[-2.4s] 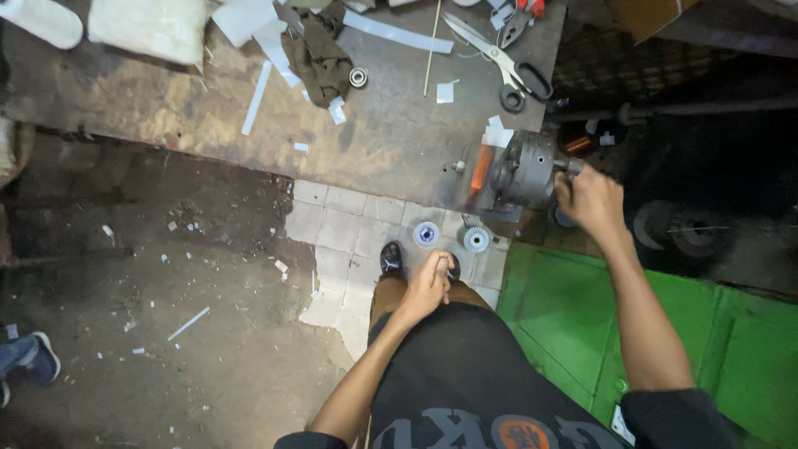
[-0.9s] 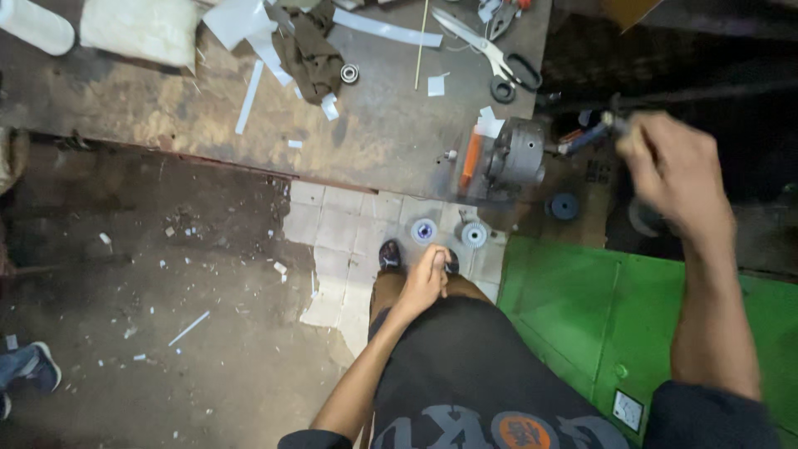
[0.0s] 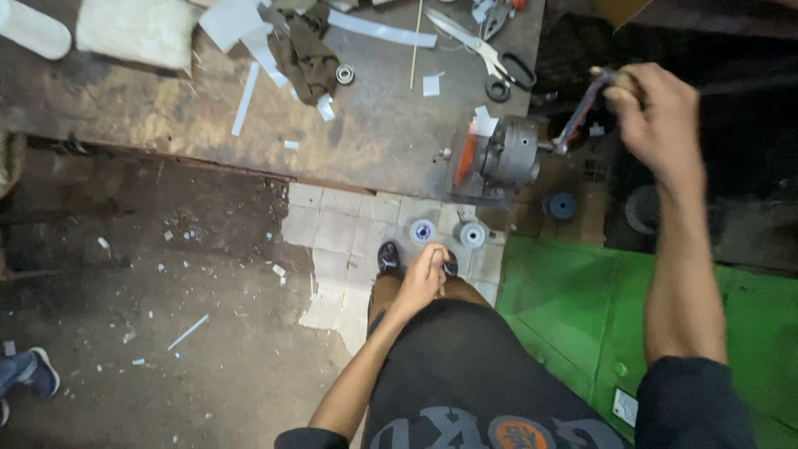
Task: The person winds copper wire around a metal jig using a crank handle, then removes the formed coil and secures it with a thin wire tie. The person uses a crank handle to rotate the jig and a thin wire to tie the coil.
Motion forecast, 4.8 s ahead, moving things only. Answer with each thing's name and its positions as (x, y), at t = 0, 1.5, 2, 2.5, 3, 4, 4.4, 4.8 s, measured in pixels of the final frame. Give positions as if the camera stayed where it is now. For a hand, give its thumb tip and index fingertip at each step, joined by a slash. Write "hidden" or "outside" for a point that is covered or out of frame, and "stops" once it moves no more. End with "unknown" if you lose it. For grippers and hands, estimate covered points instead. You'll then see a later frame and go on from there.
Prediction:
metal crank with wooden handle: (594, 95) (549, 189) (603, 106) (551, 178) (596, 106) (595, 110) (558, 208) (567, 111)
right hand: (612, 96)/(624, 90) (543, 203)/(555, 197) (618, 114)/(641, 116) (544, 191)/(557, 186) (611, 114)/(633, 106) (609, 119)/(629, 106) (553, 240)/(567, 232) (580, 111)/(589, 99)

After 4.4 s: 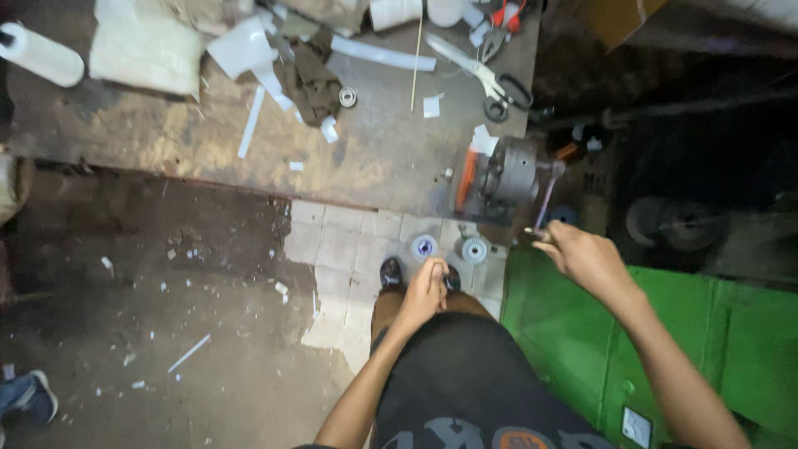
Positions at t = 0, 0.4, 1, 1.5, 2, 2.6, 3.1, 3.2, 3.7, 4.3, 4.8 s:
metal crank with wooden handle: (544, 212) (545, 120) (543, 208) (538, 114) (545, 214) (564, 110) (533, 205) (531, 191) (566, 126) (531, 195) (563, 126)
right hand: (541, 243)/(554, 235) (557, 120)/(565, 108) (540, 239)/(556, 231) (555, 110)/(560, 100) (543, 250)/(555, 247) (585, 112)/(592, 98) (529, 238)/(545, 231) (528, 208)/(536, 203) (584, 132)/(600, 122) (526, 213)/(533, 207) (579, 126)/(587, 111)

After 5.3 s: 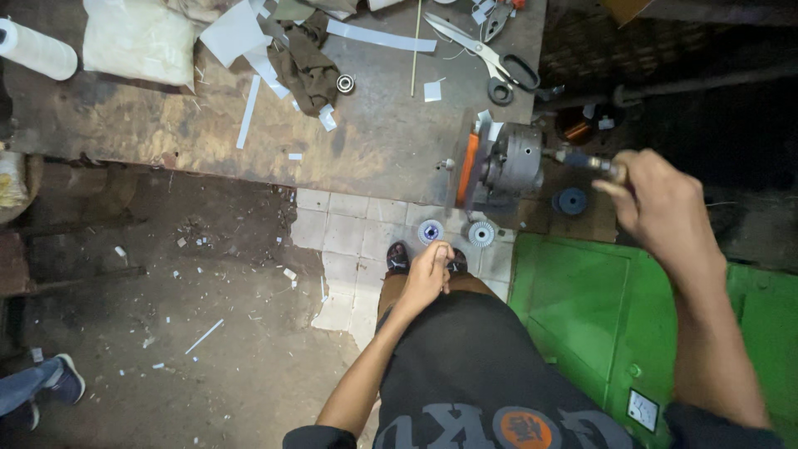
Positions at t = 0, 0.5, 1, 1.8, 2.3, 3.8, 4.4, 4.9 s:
metal crank with wooden handle: (592, 163) (553, 220) (566, 172) (579, 95) (618, 108) (608, 103) stops
slotted oblong jig plate: (459, 162) (459, 162) (459, 162) (459, 162) (459, 162) (476, 161) (457, 155) (451, 149)
copper wire coil on jig base: (469, 165) (469, 165) (469, 165) (469, 165) (469, 165) (486, 159) (455, 148) (446, 138)
left hand: (445, 247)/(452, 256) (447, 249)/(454, 259) (451, 250)/(457, 260) (448, 243)/(455, 252) (459, 234)/(466, 242) (451, 275)/(446, 276) (467, 163)/(469, 146) (455, 200)/(452, 190)
right hand: (604, 184)/(618, 164) (560, 252)/(572, 244) (557, 184)/(562, 177) (598, 97)/(606, 79) (632, 115)/(642, 103) (490, 197)/(474, 194) (491, 182)/(472, 188) (493, 182)/(476, 191)

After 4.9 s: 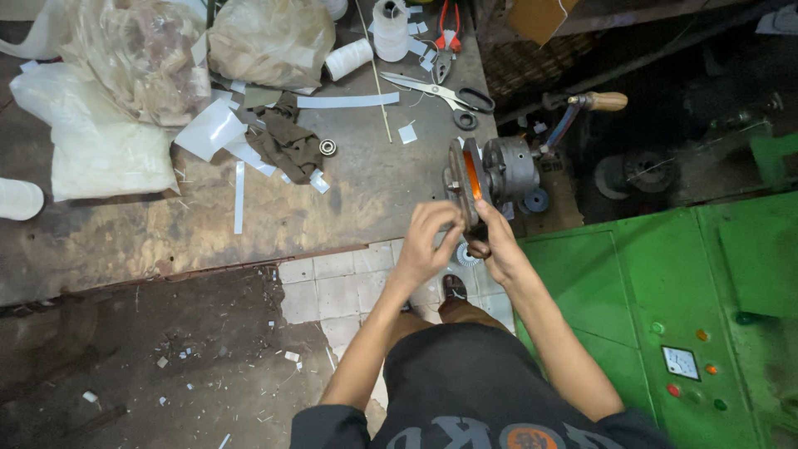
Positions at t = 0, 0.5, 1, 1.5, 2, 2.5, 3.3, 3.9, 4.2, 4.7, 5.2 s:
slotted oblong jig plate: (460, 185) (460, 188) (458, 190) (454, 191) (443, 182) (439, 182) (466, 220) (460, 209) (451, 198) (448, 208) (448, 209)
copper wire coil on jig base: (473, 176) (472, 180) (470, 181) (465, 185) (452, 182) (450, 180) (476, 217) (471, 206) (465, 199) stops
small metal nut: (454, 186) (454, 186) (454, 186) (454, 186) hidden hidden hidden hidden hidden (450, 225) (449, 229)
left hand: (460, 228)/(455, 220) (455, 202)/(454, 190) (411, 156)/(408, 153) (407, 230)/(423, 210) (430, 170)/(449, 176) (428, 171)/(450, 173) (453, 218)/(466, 209) (445, 206)/(457, 199) (442, 211)/(447, 194) (448, 232)/(444, 220) (446, 234)/(440, 223)
right hand: (482, 202)/(468, 214) (479, 205)/(464, 220) (476, 205)/(461, 224) (469, 209)/(454, 223) (456, 227)/(455, 220) (532, 214)/(531, 202) (665, 106)/(697, 75) (462, 249)/(496, 184) (443, 210)/(484, 162) (450, 211)/(480, 173) (448, 203)/(480, 177)

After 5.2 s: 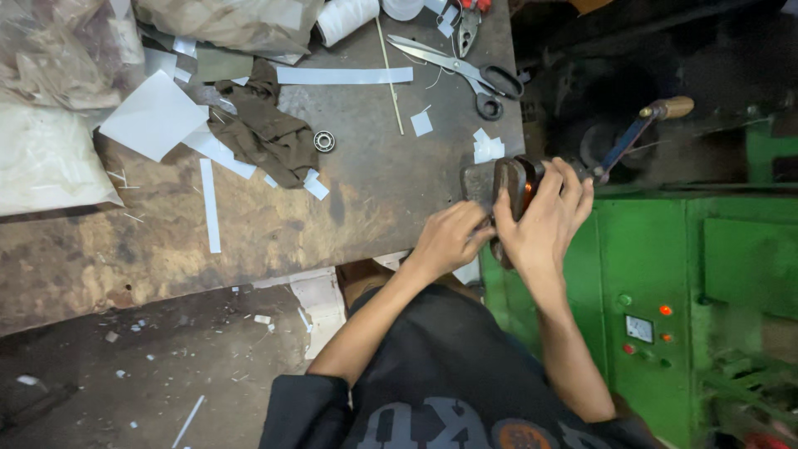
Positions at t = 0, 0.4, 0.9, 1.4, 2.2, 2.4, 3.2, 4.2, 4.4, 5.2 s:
small metal nut: (490, 220) (486, 219) (484, 223) (480, 226) (479, 219) (481, 228) (483, 216) (484, 219) (482, 215) (411, 172)
left hand: (489, 226)/(484, 213) (468, 251)/(479, 225) (468, 247)/(481, 228) (462, 257)/(473, 236) (476, 237)/(475, 207) (453, 247)/(467, 238) (482, 233)/(478, 200) (490, 229)/(483, 206) (484, 219)/(480, 215) (418, 174)/(401, 179)

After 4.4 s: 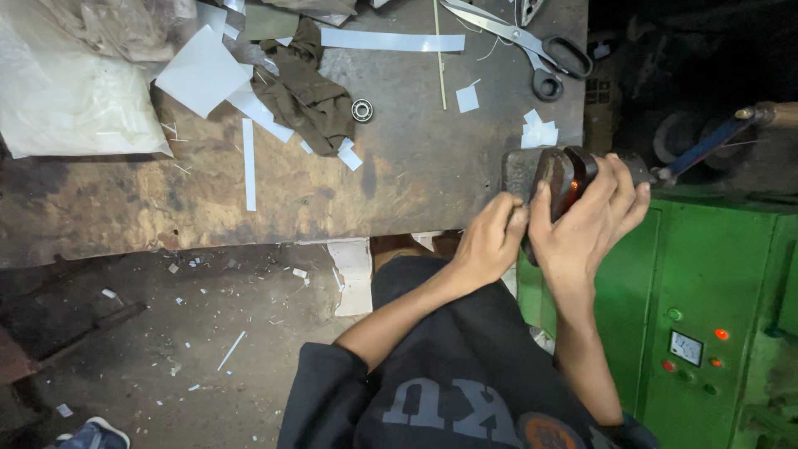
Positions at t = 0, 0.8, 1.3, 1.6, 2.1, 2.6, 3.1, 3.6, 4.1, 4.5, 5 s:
slotted oblong jig plate: (547, 191) (550, 191) (546, 190) (542, 192) (464, 236) (448, 227) (458, 227) (450, 231) (448, 228) (451, 228) (453, 232)
copper wire coil on jig base: (574, 186) (573, 189) (570, 188) (571, 188) (481, 188) hidden hidden hidden hidden (472, 232) (473, 235)
small metal nut: (520, 210) (449, 150) (462, 163) stops
left hand: (523, 213)/(518, 207) (456, 153)/(437, 156) (510, 193)/(514, 169) (517, 201)/(544, 191) (450, 236)/(454, 217) (439, 229)/(425, 218) (451, 230)/(437, 217) (442, 230)/(433, 219) (442, 229)/(431, 220) (432, 230)/(424, 210) (419, 228)/(421, 207)
right hand: (541, 186)/(595, 162) (539, 189)/(594, 165) (537, 187)/(592, 165) (536, 186)/(593, 167) (464, 221)/(482, 187) (461, 230)/(457, 199) (467, 222)/(466, 197) (461, 229)/(471, 202) (461, 231)/(466, 210) outside/(528, 423) (498, 341)/(492, 329)

